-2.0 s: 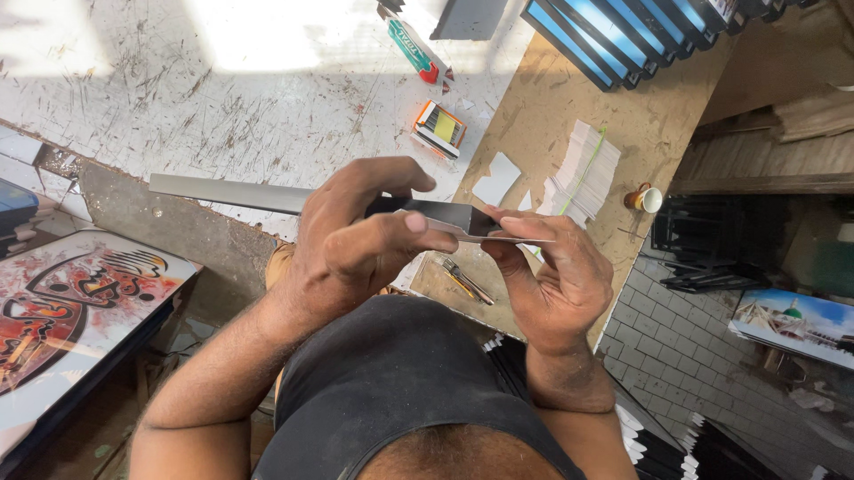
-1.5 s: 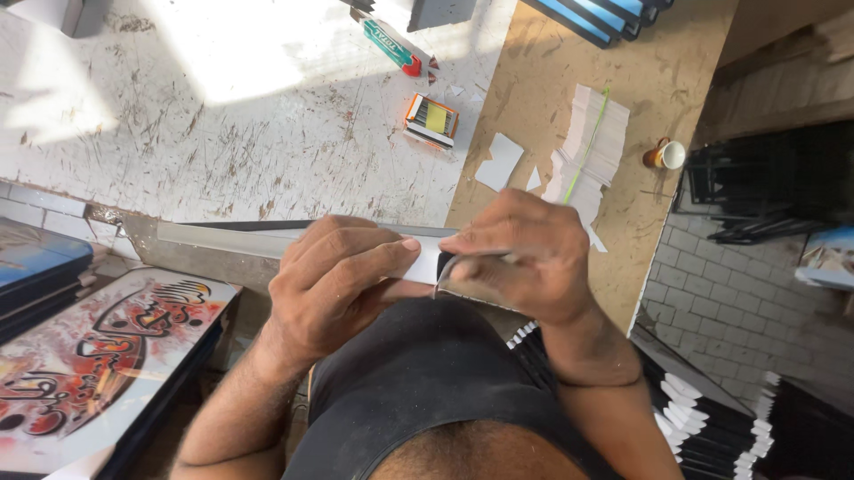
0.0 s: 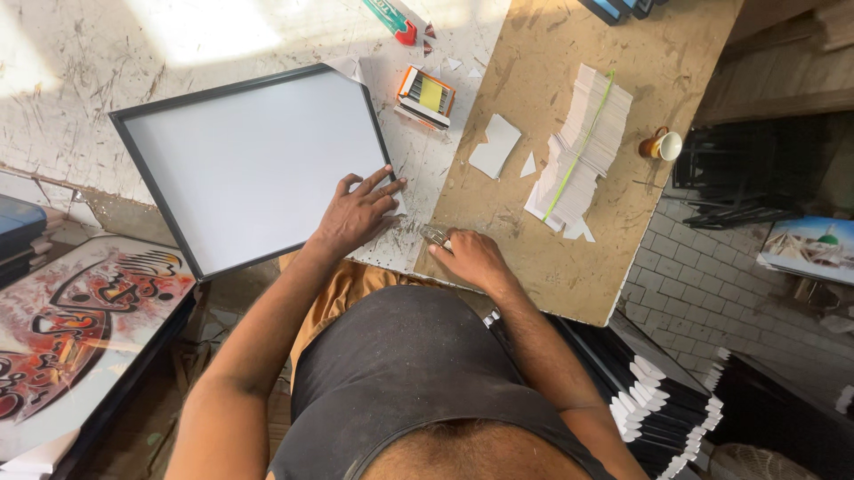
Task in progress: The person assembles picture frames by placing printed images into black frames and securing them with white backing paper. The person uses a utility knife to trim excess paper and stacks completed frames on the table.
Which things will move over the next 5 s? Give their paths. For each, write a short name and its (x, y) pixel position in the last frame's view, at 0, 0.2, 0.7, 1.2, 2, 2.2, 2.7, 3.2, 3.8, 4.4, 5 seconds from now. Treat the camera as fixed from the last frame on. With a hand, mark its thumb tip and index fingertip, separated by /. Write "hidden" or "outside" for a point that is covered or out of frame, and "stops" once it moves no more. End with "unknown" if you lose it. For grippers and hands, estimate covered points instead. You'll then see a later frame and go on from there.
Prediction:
black frame with Kaaba and clock tower picture: (254, 167) (251, 170) (249, 170) (264, 173) (271, 170) (252, 238) (212, 231) (217, 190) (233, 178) (230, 179) (267, 136)
small metal stapler: (436, 237) (418, 222) (412, 222) (420, 228) (464, 255) stops
white notched paper corner protector: (395, 209) (395, 207) (394, 206) (396, 207) (441, 189) (458, 194) (448, 217) hidden hidden hidden hidden
white notched paper corner protector: (495, 145) (495, 145) (495, 145) (495, 145) (494, 152) (492, 147) (490, 169) (482, 202) (420, 219) (386, 239) (310, 116)
left hand: (398, 224)/(390, 209) (399, 226)/(389, 212) (399, 225)/(388, 212) (385, 233)/(381, 206) (205, 289)/(198, 275) (259, 333)/(251, 307) (297, 237)/(276, 190) (390, 224)/(381, 148) (357, 233)/(321, 191) (367, 275)/(362, 229) (308, 158)/(303, 110)
right hand: (432, 247)/(453, 245) (414, 234)/(438, 235) (403, 232)/(426, 234) (416, 239)/(439, 238) (480, 173)/(486, 166) (477, 177)/(486, 163) (506, 159)/(507, 158) (512, 225)/(539, 201) (418, 224)/(447, 205) (406, 250)/(412, 226) (459, 174)/(466, 181)

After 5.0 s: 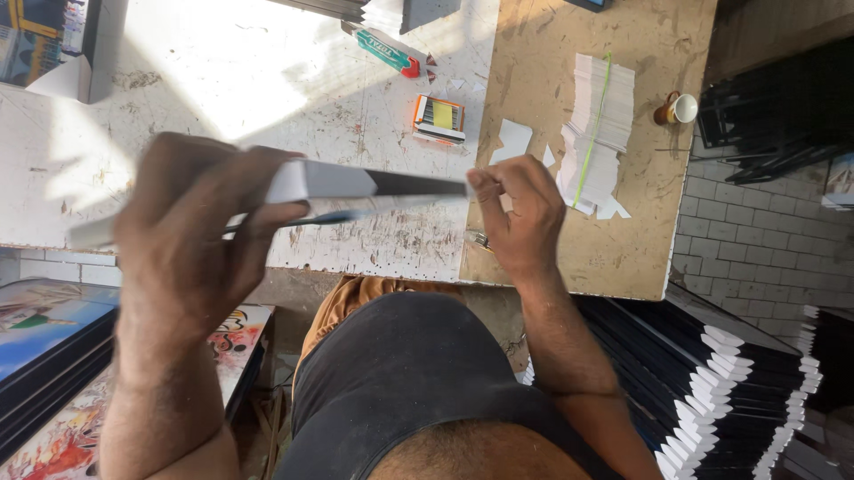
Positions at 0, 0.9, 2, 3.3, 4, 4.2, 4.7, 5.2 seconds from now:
black frame with Kaaba and clock tower picture: (287, 207) (277, 180) (277, 184) (275, 167) (282, 263) (272, 251) (266, 247) (274, 248)
small metal stapler: (479, 240) (435, 241) (409, 242) (504, 256) (504, 256) (504, 256) (504, 256) (502, 241)
white notched paper corner protector: (318, 181) (398, 226) (396, 228) (422, 192) (459, 262) hidden hidden hidden
white notched paper corner protector: (512, 141) (512, 141) (512, 141) (516, 148) (483, 122) (285, 341) hidden hidden
left hand: (324, 216)/(311, 178) (403, 245)/(394, 234) (402, 245)/(390, 235) (270, 297)/(270, 272) (352, 280)/(324, 237) (398, 271)/(364, 211) (392, 260)/(324, 252) (403, 280)/(382, 250)
right hand: (466, 188)/(475, 191) (430, 253)/(454, 248) (410, 250)/(429, 246) (507, 175)/(523, 155) (572, 127)/(566, 120) (507, 234)/(522, 205) (440, 244)/(453, 221) (439, 237)/(438, 230)

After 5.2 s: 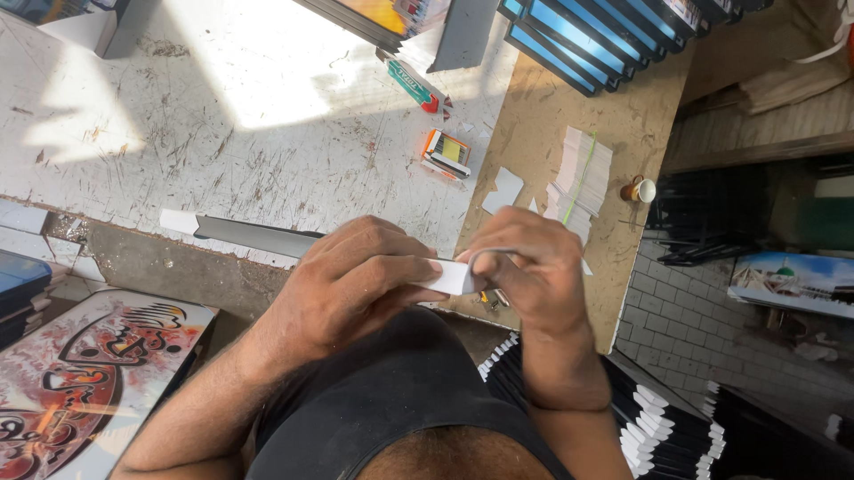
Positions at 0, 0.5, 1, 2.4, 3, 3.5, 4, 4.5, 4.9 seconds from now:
black frame with Kaaba and clock tower picture: (314, 244) (339, 204) (270, 186) (270, 175) (281, 171) (301, 185) (366, 219) (603, 306) (333, 158)
small metal stapler: (488, 277) (483, 268) (479, 261) (407, 253) (404, 246) (426, 253) (495, 274) (491, 291) (491, 291)
white notched paper corner protector: hidden hidden (155, 106) (159, 110) (177, 108) (196, 127) (253, 167) (198, 84) outside
white notched paper corner protector: hidden hidden (365, 110) (365, 105) (365, 100) (365, 103) (389, 117) (383, 134) (379, 148)
white notched paper corner protector: (454, 276) (436, 236) (396, 230) (393, 227) (396, 223) (393, 229) (433, 244) (541, 275) (476, 150)
left hand: (435, 296)/(430, 264) (413, 268)/(429, 219) (398, 249)/(391, 238) (394, 251)/(383, 237) (389, 248)/(381, 234) (367, 248)/(366, 216) (330, 257)/(331, 249) (392, 264)/(393, 238) (270, 147)/(207, 56)
right hand: (471, 262)/(466, 255) (485, 218)/(481, 223) (463, 274)/(485, 270) (399, 260)/(422, 267) (396, 254)/(414, 259) (421, 265)/(435, 268) (485, 280)/(505, 280) (471, 294)/(500, 251) (441, 225)/(445, 203)

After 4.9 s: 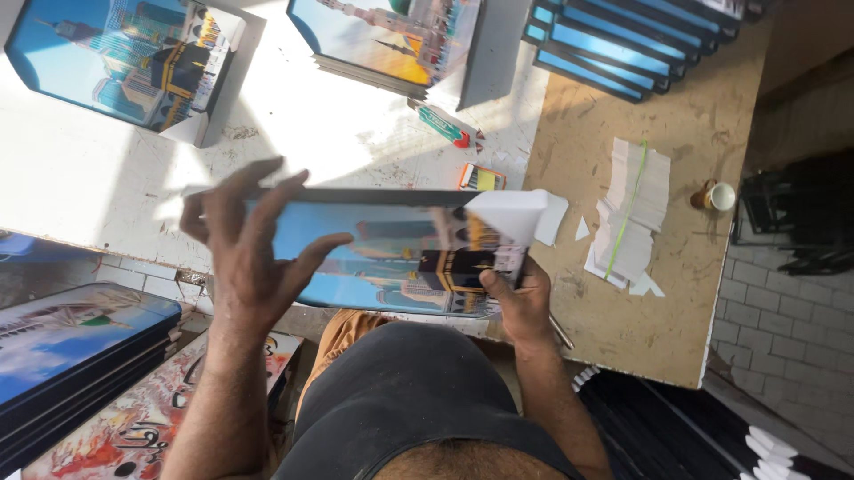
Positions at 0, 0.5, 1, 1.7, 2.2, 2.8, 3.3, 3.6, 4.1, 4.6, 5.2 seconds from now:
black frame with Kaaba and clock tower picture: (380, 251) (348, 121) outside outside (375, 5) (391, 2) stops
black frame with green-domed mosque picture: hidden hidden hidden hidden hidden hidden hidden outside outside (438, 207) (360, 245)
white notched paper corner protector: (263, 178) (241, 141) (267, 14) (294, 9) (294, 25) (301, 15) stops
white notched paper corner protector: (432, 218) (426, 236) (433, 99) (443, 87) (443, 96) (457, 79) stops
white notched paper corner protector: (507, 213) (475, 117) outside outside outside outside outside outside outside outside hidden
left hand: (341, 237)/(297, 185) (247, 148)/(261, 161) (271, 34)/(276, 56) (303, 68)/(292, 64) (303, 75)/(292, 66) (345, 220)/(338, 187) (384, 286)/(361, 248) (385, 300)/(360, 267) (386, 296)/(362, 264) (448, 237)/(430, 191) (474, 276)/(487, 254)
right hand: (488, 275)/(491, 255) (454, 178)/(463, 173) (454, 64)/(465, 72) (443, 117)/(461, 115) (440, 124)/(457, 121) (529, 167)/(539, 162) outside outside outside (551, 266)/(548, 251) (518, 236)/(537, 214)

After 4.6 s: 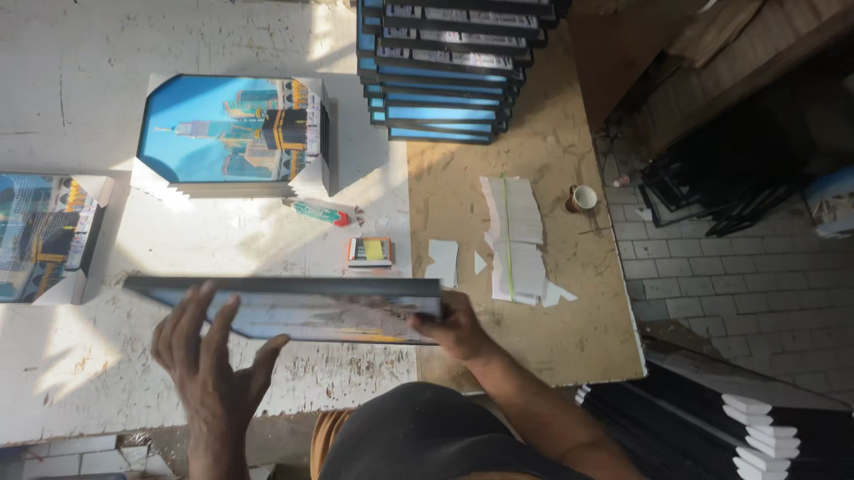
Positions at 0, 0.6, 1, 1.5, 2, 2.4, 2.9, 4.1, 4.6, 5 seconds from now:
black frame with green-domed mosque picture: (287, 307) (186, 382) (190, 379) (220, 363) (254, 350) (256, 352) (260, 367) (262, 337) (255, 348) (254, 352)
small metal stapler: (468, 357) (468, 357) (468, 357) (468, 357) (468, 357) (468, 357) (468, 357) (466, 335) (405, 370) (382, 371)
white notched paper corner protector: (442, 261) (431, 261) (431, 260) (392, 303) (354, 328) (357, 317) (362, 338) (383, 347) (389, 353) (388, 356)
left hand: (284, 339)/(238, 307) (330, 363)/(335, 338) (337, 355)/(340, 335) (354, 346)/(344, 318) (360, 329)/(348, 302) (361, 330)/(351, 318) (366, 352)/(355, 342) (372, 368)/(378, 353) (383, 374)/(378, 360) (382, 371)/(376, 361)
right hand: (415, 322)/(411, 309) (408, 296)/(420, 269) (438, 268)/(437, 264) (406, 325)/(410, 317) (375, 337)/(384, 325) (379, 334)/(386, 324) (379, 334)/(371, 331) (463, 350)/(481, 344) (412, 377)/(435, 372) (396, 379)/(418, 372)

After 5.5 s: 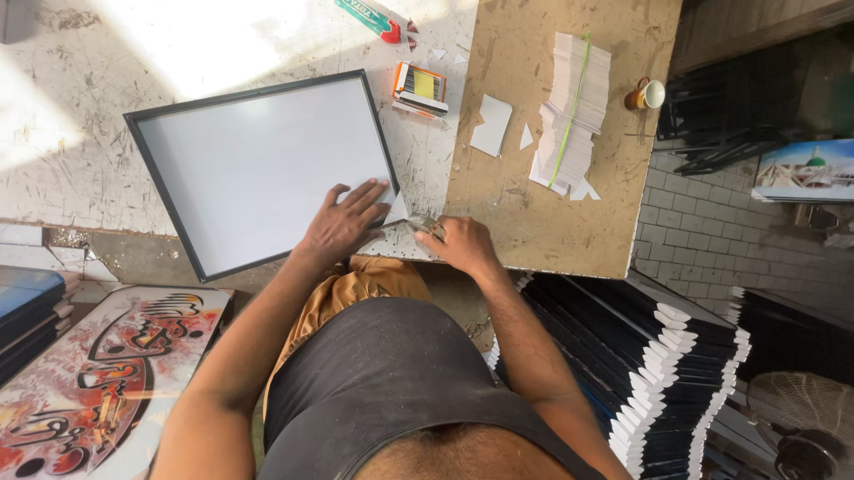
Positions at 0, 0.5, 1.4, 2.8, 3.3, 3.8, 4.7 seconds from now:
black frame with green-domed mosque picture: (263, 173) (257, 179) (273, 250) (270, 255) (315, 254) (295, 218) (227, 177)
small metal stapler: (424, 225) (502, 236) (502, 236) hidden hidden hidden (434, 226)
white notched paper corner protector: (396, 211) (395, 215) (473, 221) hidden hidden hidden hidden
white notched paper corner protector: (491, 124) (491, 124) (488, 130) (394, 247) (413, 280) (310, 208) (371, 208)
left hand: (382, 235)/(382, 206) (200, 279)/(201, 274) (288, 261)/(273, 229) (379, 266)/(363, 254) (409, 299)/(403, 247) (299, 223)/(291, 197) (380, 224)/(370, 214)
right hand: (423, 235)/(441, 237) (471, 193)/(495, 203) (497, 138)/(495, 136) (422, 261)/(441, 222) (412, 253)/(410, 272) (410, 188)/(421, 199) (427, 236)/(451, 233)

